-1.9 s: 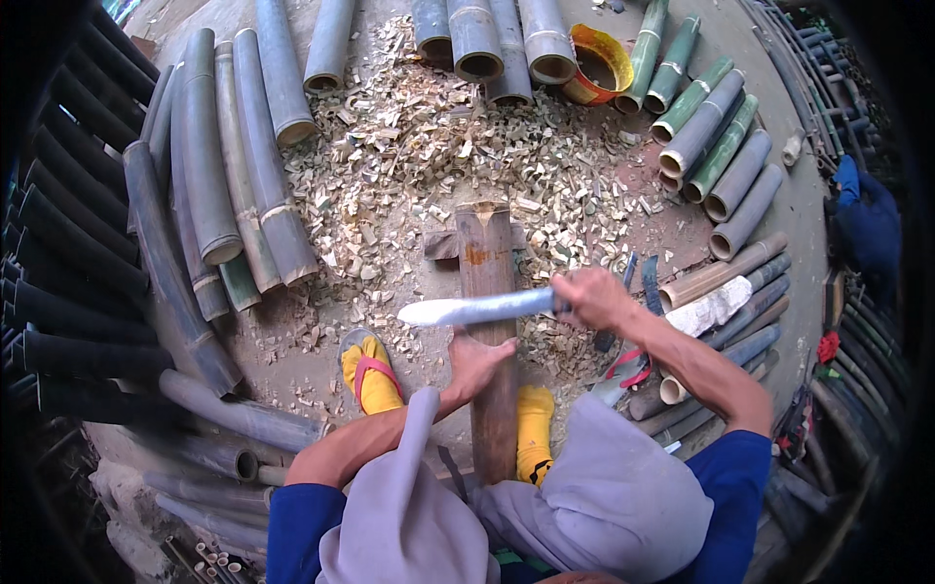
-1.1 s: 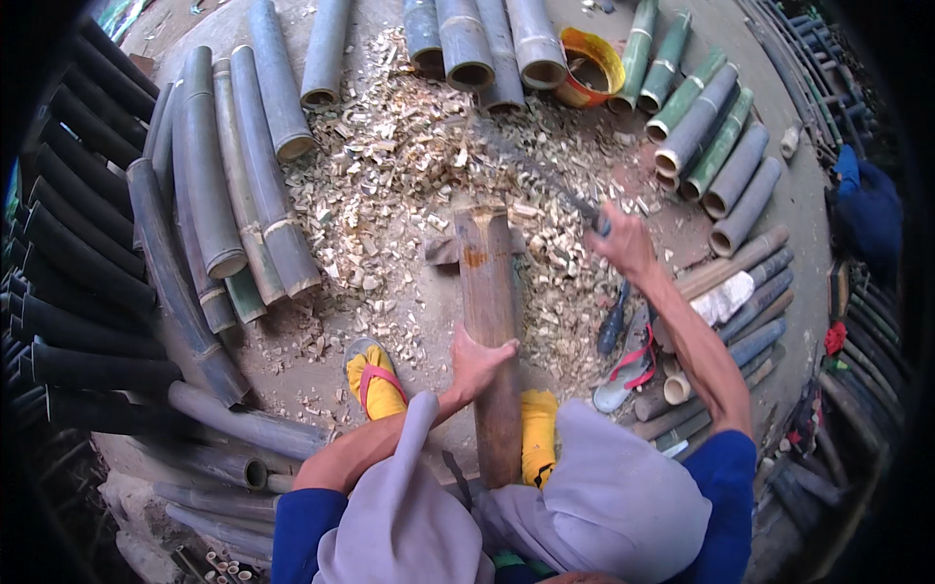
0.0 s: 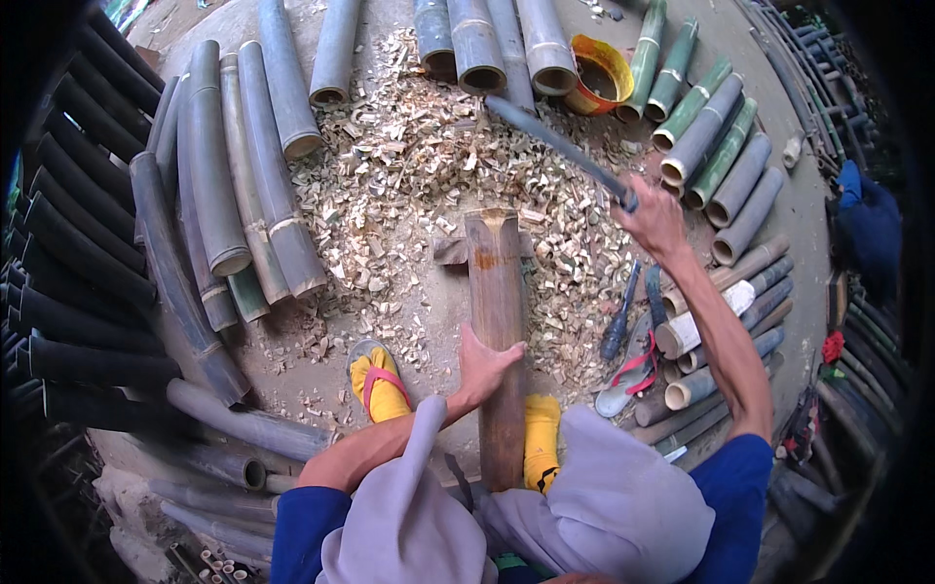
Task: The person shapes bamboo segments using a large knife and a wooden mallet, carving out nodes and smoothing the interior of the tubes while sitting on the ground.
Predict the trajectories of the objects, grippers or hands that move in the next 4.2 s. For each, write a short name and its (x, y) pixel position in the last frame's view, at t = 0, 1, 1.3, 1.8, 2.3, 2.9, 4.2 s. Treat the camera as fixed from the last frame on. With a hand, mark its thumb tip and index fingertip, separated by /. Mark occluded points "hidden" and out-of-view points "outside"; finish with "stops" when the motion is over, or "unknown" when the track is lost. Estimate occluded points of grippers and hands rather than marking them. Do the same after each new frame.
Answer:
large knife: (577, 158) (614, 263) stops
brown notched bamboo segment: (498, 343) (496, 349) (487, 359) (489, 342) stops
small wooden block: (457, 251) (456, 249) (435, 263) stops
left hand: (524, 343)/(482, 319) (437, 264)/(447, 234) (410, 285)/(408, 247) (385, 428)/(370, 420) (375, 474)/(361, 464) (351, 411)/(343, 398) (326, 262)/(289, 241)
right hand: (615, 210)/(634, 209) (479, 374)/(529, 308) (471, 381)/(518, 311) (591, 384)/(598, 366) (567, 445)/(570, 421) (500, 439)/(494, 413) (528, 369)/(524, 361)

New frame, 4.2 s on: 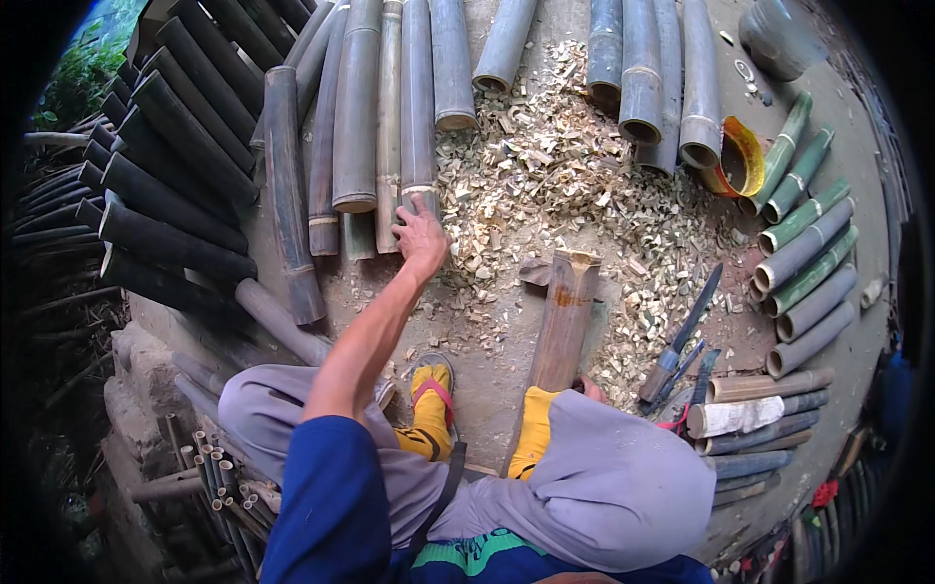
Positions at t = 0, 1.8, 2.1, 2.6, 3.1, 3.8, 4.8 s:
large knife: (682, 336) (682, 336) (682, 336) (669, 345) (622, 260) (648, 250) (647, 339)
long gray bamboo tube with pale node ring: (418, 124) (647, 166) (565, 158) (483, 354) (572, 377) (575, 335) (593, 322)
left hand: (440, 231)/(412, 200) (708, 259)/(689, 135) (632, 255)/(625, 95) (550, 442)/(444, 266) (521, 528)/(474, 366) (539, 491)/(477, 316) (538, 508)/(493, 332)
right hand: (574, 392)/(574, 383) (559, 310)/(588, 257) (640, 347)/(669, 328) (644, 358)/(668, 354) (577, 328)/(598, 308) (623, 326)/(639, 306) (700, 355)/(700, 337)

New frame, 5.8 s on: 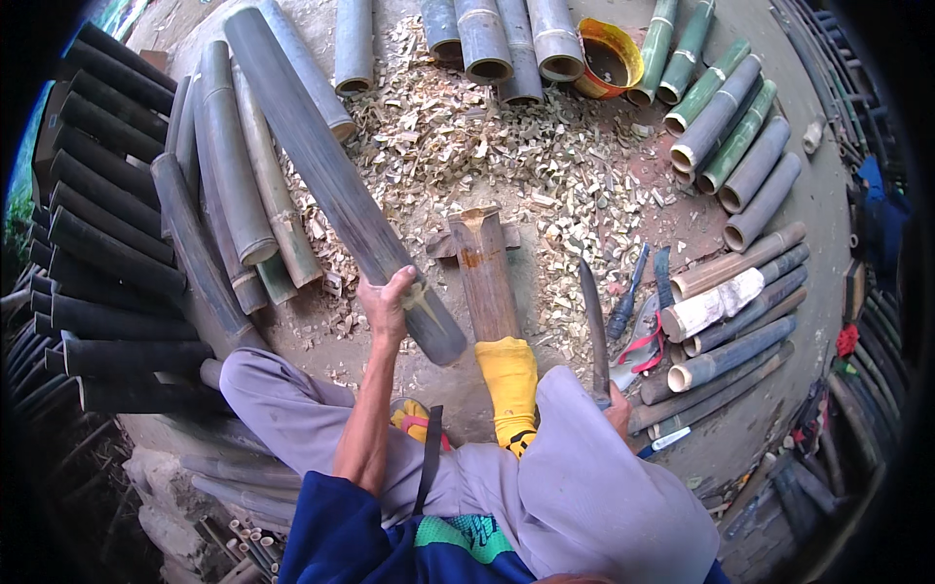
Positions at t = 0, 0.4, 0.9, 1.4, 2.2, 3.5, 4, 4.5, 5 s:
large knife: (598, 339) (602, 289) (512, 206) (500, 198) (502, 196) (558, 239) (573, 248) (543, 243) (515, 278)
long gray bamboo tube with pale node ring: (339, 190) (313, 203) (299, 305) (360, 364) (371, 359) (347, 202) (318, 222) (374, 238) (374, 240)
left hand: (410, 268)/(398, 258) (395, 284)/(381, 271) (447, 302)/(383, 241) (468, 310)/(411, 258) (471, 304)/(436, 250) (477, 214)/(472, 213) (372, 290)/(330, 288) (410, 289)/(429, 279) (413, 275)/(422, 274)
right hand: (588, 399)/(599, 393) (588, 358)/(599, 353) (493, 290)/(508, 267) (495, 281)/(502, 244) (501, 281)/(507, 247) (540, 308)/(555, 303) (555, 316)/(570, 311) (524, 320)/(538, 307) (496, 345)/(507, 321)

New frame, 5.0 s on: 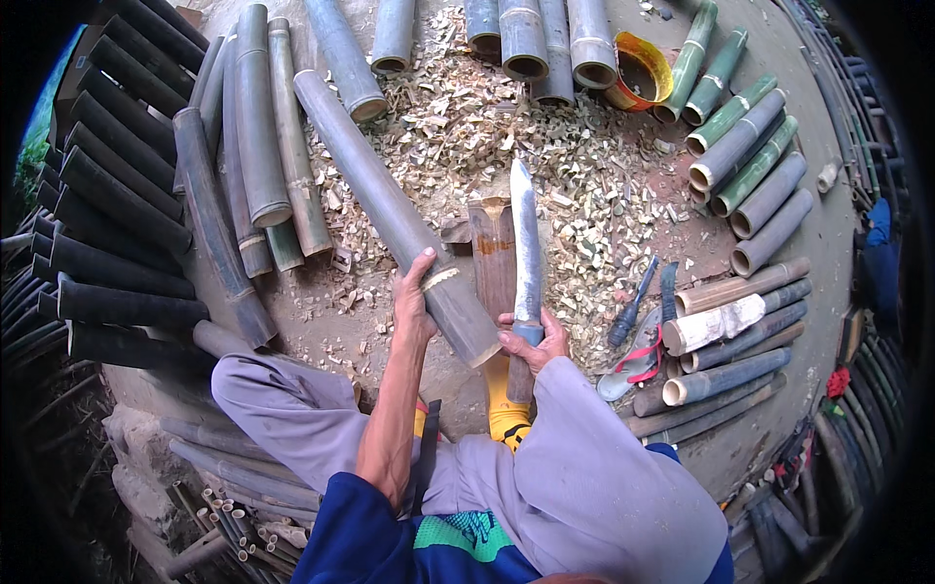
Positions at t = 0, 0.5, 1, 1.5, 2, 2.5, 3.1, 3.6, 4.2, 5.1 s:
large knife: (527, 270) (531, 272) (554, 239) (534, 209) (533, 194) (532, 193) (574, 228) (608, 241) (652, 284) (619, 288)
long gray bamboo tube with pale node ring: (392, 216) (387, 221) (371, 189) (353, 293) (411, 304) (419, 278) (436, 285) (424, 289) (384, 258) (364, 201)
left hand: (426, 255)/(434, 257) (417, 251)/(415, 239) (389, 196)/(381, 163) (397, 331)/(327, 212) (442, 418)/(342, 256) (447, 406)/(351, 228) (404, 325)/(398, 225) (471, 415)/(400, 227) (453, 314)/(389, 158) (412, 284)/(407, 279)
right hand: (501, 335)/(514, 313) (510, 335)/(519, 315) (522, 328)/(530, 288) (508, 283)/(526, 265) (508, 276)/(521, 247) (505, 275)/(524, 256) (622, 257)/(624, 241) (660, 233)/(657, 231) (661, 303)/(663, 285) (597, 352)/(607, 344)

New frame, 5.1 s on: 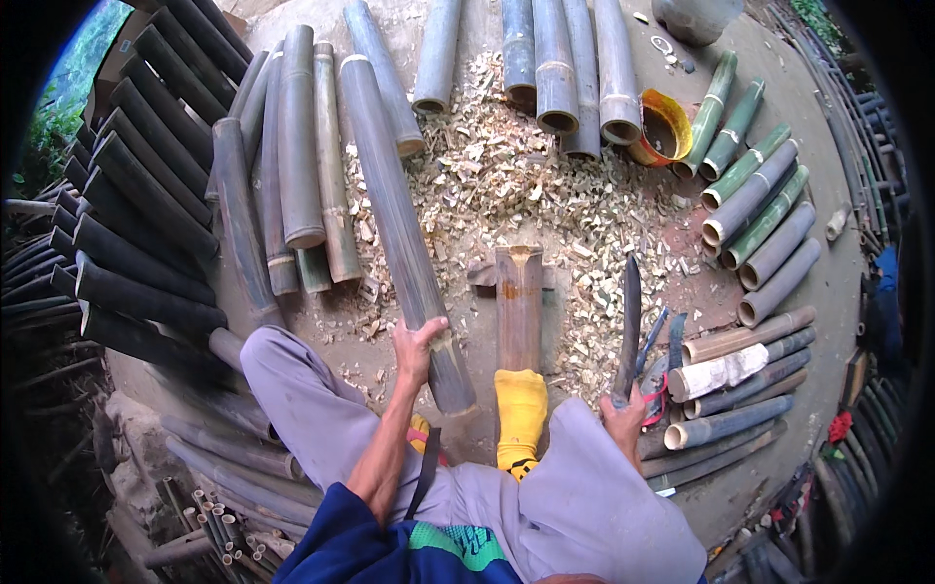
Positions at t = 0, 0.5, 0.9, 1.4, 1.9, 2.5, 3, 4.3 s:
large knife: (631, 336) (601, 325) (592, 310) (549, 300) (582, 282) (649, 282) stops
long gray bamboo tube with pale node ring: (402, 234) (412, 206) (345, 209) (406, 334) (408, 329) (314, 303) (285, 299) (429, 226)
left hand: (440, 318)/(434, 312) (438, 260)/(430, 241) (350, 218)/(354, 176) (468, 333)/(426, 286) (449, 334)/(416, 295) (315, 327)/(281, 288) (365, 314)/(315, 288) (455, 258)/(453, 243)
right hand: (606, 395)/(616, 388) (581, 390)/(598, 383) (575, 387)/(599, 354) (545, 346)/(560, 332) (571, 334)/(592, 319) (610, 294)/(625, 271) (586, 277)/(588, 268) (479, 405)/(508, 346)

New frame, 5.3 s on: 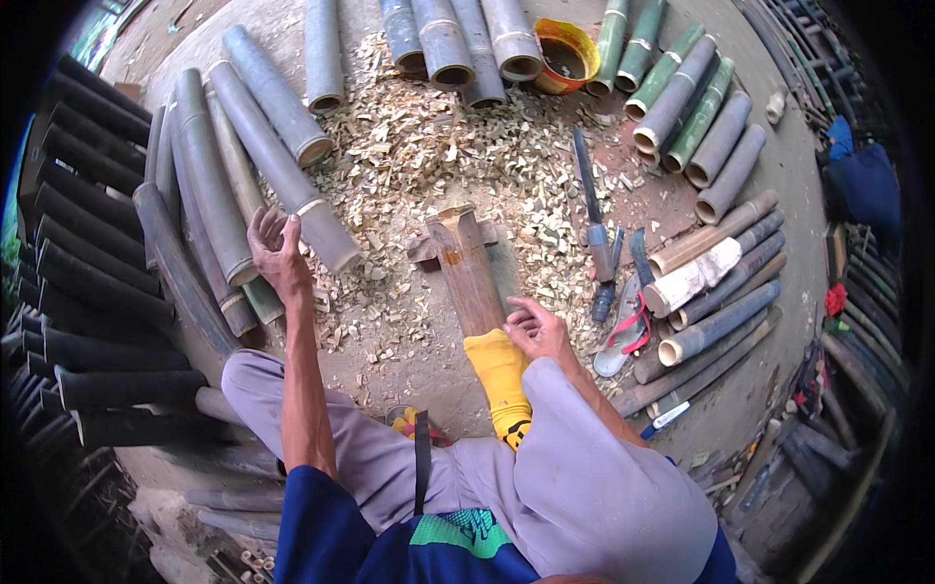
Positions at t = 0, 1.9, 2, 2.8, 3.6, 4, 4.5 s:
wooden mallet: (653, 364) (625, 399) (629, 405) (585, 358) (555, 323) stops
yellow-orange bucket: (564, 55) (564, 55) (564, 55) (564, 55) (564, 55) (569, 56) (578, 71)
left hand: (298, 220)/(273, 214) (480, 318)/(477, 301) (481, 319)/(478, 302) (487, 272)/(486, 250) (477, 255)/(471, 236) stops
right hand: (506, 331)/(509, 302) (647, 349)/(672, 361) (651, 349)/(672, 362) (557, 416)/(592, 394) (563, 107)/(571, 81) (569, 85)/(574, 81) (577, 105)/(583, 104)

